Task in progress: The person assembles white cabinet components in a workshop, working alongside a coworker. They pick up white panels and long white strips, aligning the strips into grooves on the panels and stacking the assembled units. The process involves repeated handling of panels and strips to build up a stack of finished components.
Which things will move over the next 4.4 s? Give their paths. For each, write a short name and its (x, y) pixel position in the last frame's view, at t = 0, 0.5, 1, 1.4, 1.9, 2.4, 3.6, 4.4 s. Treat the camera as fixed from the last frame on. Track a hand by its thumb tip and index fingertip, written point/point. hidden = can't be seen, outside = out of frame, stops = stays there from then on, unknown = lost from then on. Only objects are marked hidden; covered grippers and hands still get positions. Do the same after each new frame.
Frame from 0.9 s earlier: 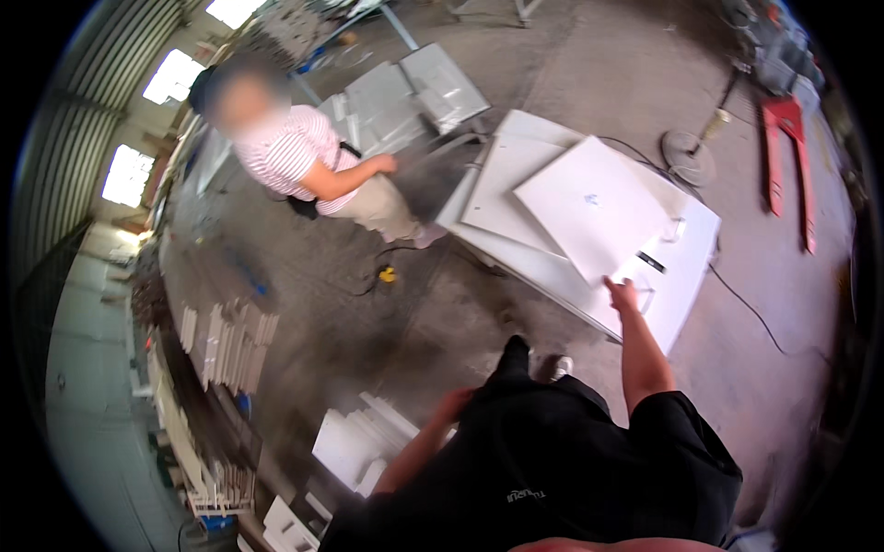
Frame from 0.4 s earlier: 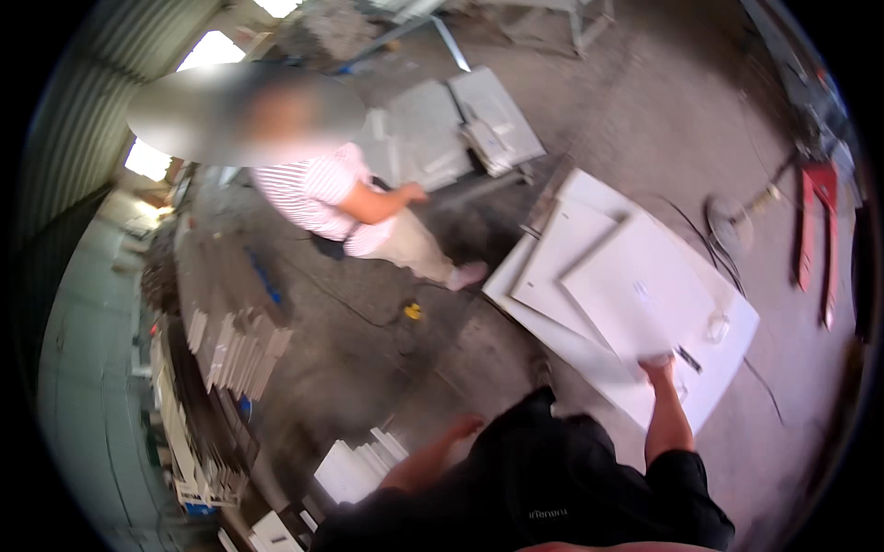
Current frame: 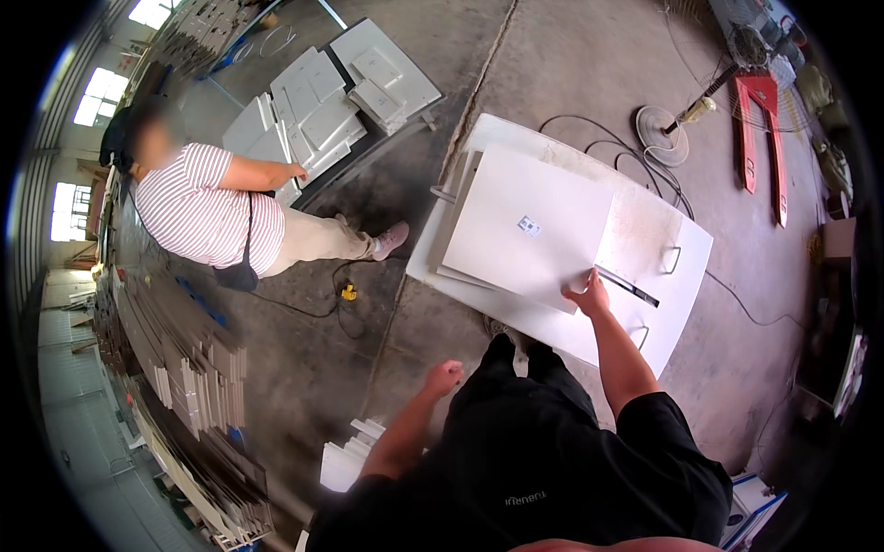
white panel with sticker: (529, 226) (510, 224) (512, 243) (524, 279) (589, 297) (596, 296) hidden hidden
white panels with corner holes: hidden hidden hidden hidden (496, 207) (496, 207) (609, 315) (607, 314)
left hand: (464, 371)/(462, 366) (489, 393)/(485, 387) (502, 335)/(488, 333) (466, 334)/(457, 333) (512, 336)/(504, 321) (488, 330)/(484, 320) (500, 300)/(494, 293) (511, 348)/(500, 319)
right hand: (568, 294)/(593, 269) (582, 199)/(597, 171) (586, 256)/(603, 241) (566, 350)/(584, 354) (601, 375)/(607, 380) (616, 378)/(625, 380) (601, 371)/(615, 368) (614, 369)/(631, 366)

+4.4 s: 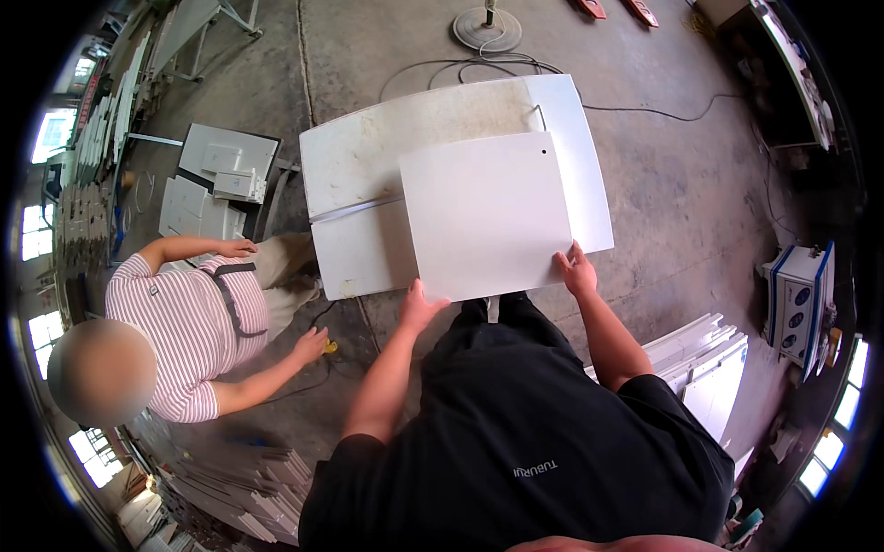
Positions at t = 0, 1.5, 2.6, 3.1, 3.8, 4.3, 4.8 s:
long white plastic strip: (356, 208) (356, 208) (450, 194) (484, 200) (454, 248) (479, 175) (484, 173)
left hand: (449, 301)/(424, 285) (361, 247)/(360, 254) (394, 199)/(402, 184) (298, 206)/(290, 195) (325, 189)/(314, 179) (382, 192)/(376, 180) (431, 244)/(423, 231)
right hand: (559, 255)/(577, 241) (569, 258)/(574, 261) (494, 193)/(493, 189) (647, 201)/(647, 203) (557, 169)/(558, 169) (579, 208)/(587, 202) (567, 272)/(571, 280)

